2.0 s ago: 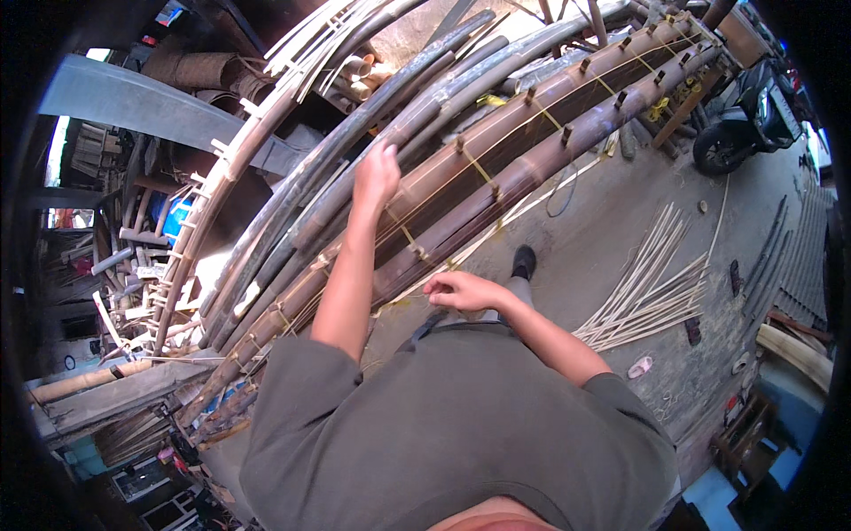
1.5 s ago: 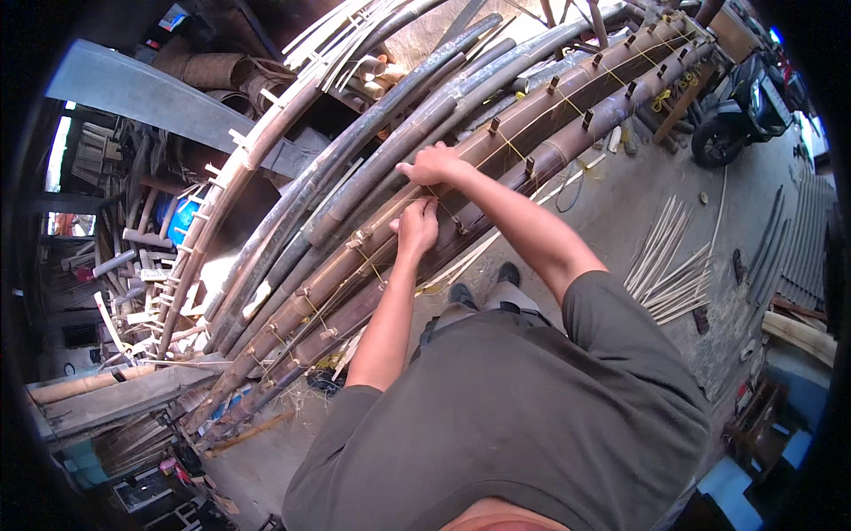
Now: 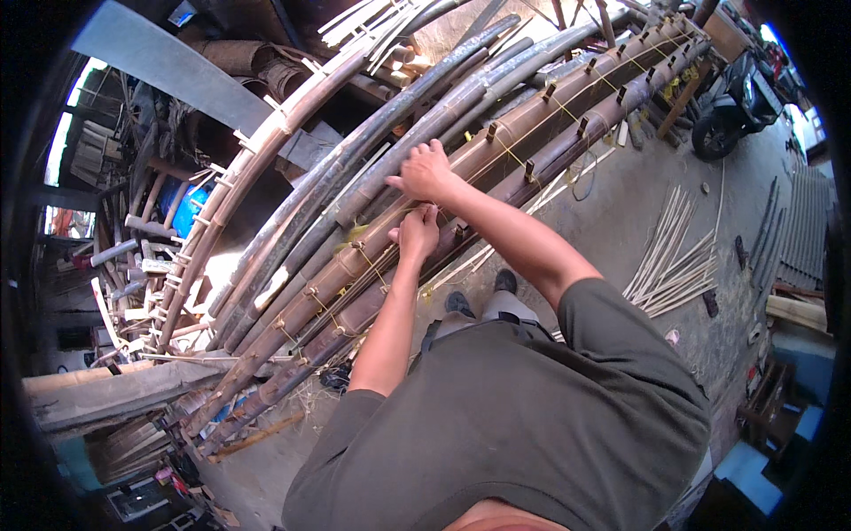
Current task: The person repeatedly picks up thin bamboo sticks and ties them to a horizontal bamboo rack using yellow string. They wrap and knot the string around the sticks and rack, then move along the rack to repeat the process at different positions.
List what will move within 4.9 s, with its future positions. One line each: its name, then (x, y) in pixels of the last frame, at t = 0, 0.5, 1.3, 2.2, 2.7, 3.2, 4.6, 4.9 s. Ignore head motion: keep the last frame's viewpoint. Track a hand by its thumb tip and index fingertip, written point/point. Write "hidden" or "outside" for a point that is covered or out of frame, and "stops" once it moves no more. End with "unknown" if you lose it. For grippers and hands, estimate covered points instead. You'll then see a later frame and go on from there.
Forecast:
yellow string: (425, 206) (441, 225) (447, 213) (447, 213) hidden hidden hidden hidden
yellow string: hidden hidden hidden hidden hidden hidden (301, 336) (306, 354)
left hand: (432, 209)/(431, 208) (419, 193)/(425, 195) (386, 273)/(377, 267) (341, 205)/(349, 206) (319, 293)/(320, 288) (334, 309)/(340, 305) (302, 342)/(307, 337) (306, 342)/(309, 340)
right hand: (386, 184)/(403, 180) (444, 284)/(460, 287) (404, 272)/(393, 280) (386, 335)/(408, 335) (366, 338)/(358, 338) (289, 287)/(304, 289) (260, 315)/(276, 306) (302, 395)/(313, 394)

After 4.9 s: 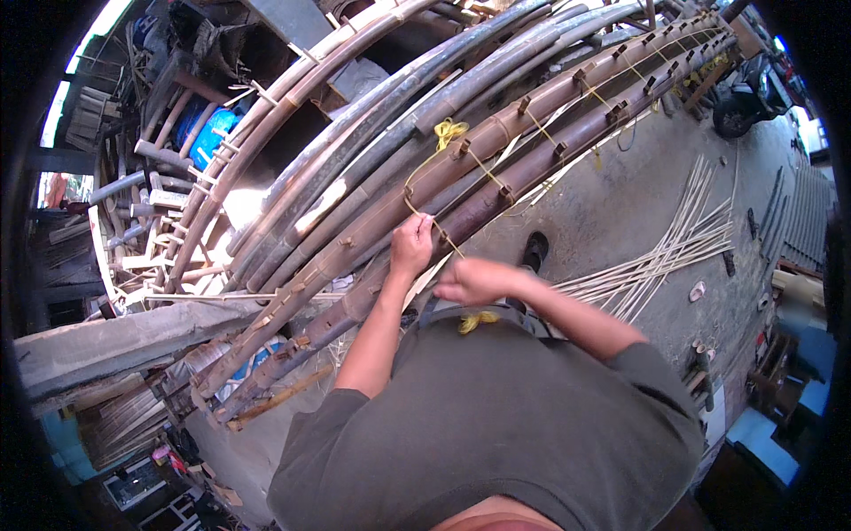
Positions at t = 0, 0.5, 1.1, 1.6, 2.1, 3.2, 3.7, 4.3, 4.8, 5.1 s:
thin bamboo stick: hidden hidden hidden (628, 280) (690, 272) (647, 57) (625, 58) (722, 35) (715, 28) (709, 26)
yellow string: (436, 228) (414, 225) hidden hidden hidden hidden hidden hidden hidden hidden
left hand: (429, 218)/(428, 219) (390, 173)/(380, 179) (638, 217)/(632, 211) (620, 289)/(620, 273) (613, 282)/(604, 273) (606, 83)/(584, 95) (609, 47)/(593, 46) (715, 30)/(710, 25) (711, 25)/(707, 27) (707, 25)/(703, 28)
right hand: (437, 278)/(446, 280) (456, 271)/(463, 276) (619, 244)/(613, 248) (626, 278)/(623, 282) (673, 280)/(670, 284) (649, 67)/(640, 70) (696, 103)/(690, 106) (739, 79)/(735, 79) (729, 29)/(724, 28) (727, 16)/(727, 13)

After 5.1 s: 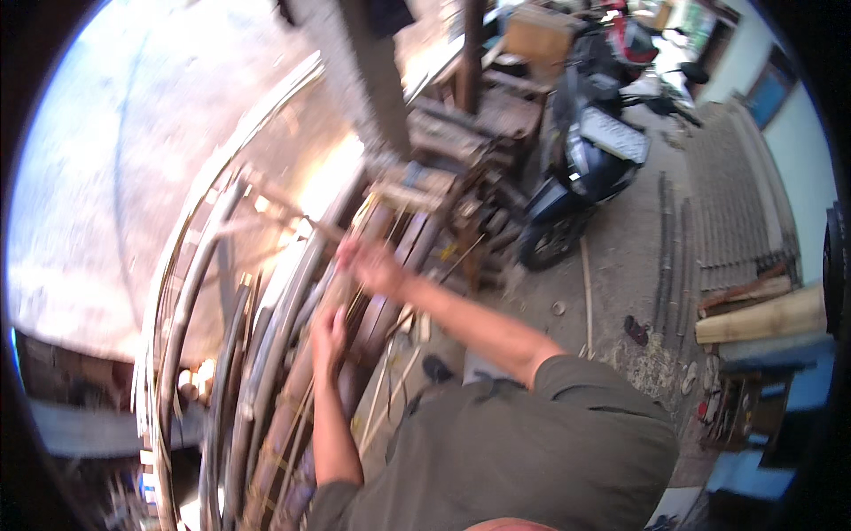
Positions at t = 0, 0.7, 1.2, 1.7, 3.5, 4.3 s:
thin bamboo stick: (316, 372) (315, 370) (309, 380) (311, 377) hidden (282, 441)
yellow string: (364, 275) (364, 275) (343, 286) (373, 280) hidden (370, 265)
yellow string: (388, 223) (388, 223) (388, 223) (388, 223) (426, 227) (401, 204)
yellow string: hidden hidden (330, 355) (330, 355) hidden (313, 350)
left hand: (343, 310)/(345, 317) (354, 300)/(354, 298) (363, 281)/(360, 282) (347, 269)/(352, 271) (344, 204)/(342, 210) (332, 343)/(332, 339)
right hand: (354, 256)/(345, 251) (390, 317)/(389, 326) (310, 265)/(323, 266) (399, 330)/(413, 331) (523, 238)/(515, 237) (279, 334)/(288, 331)

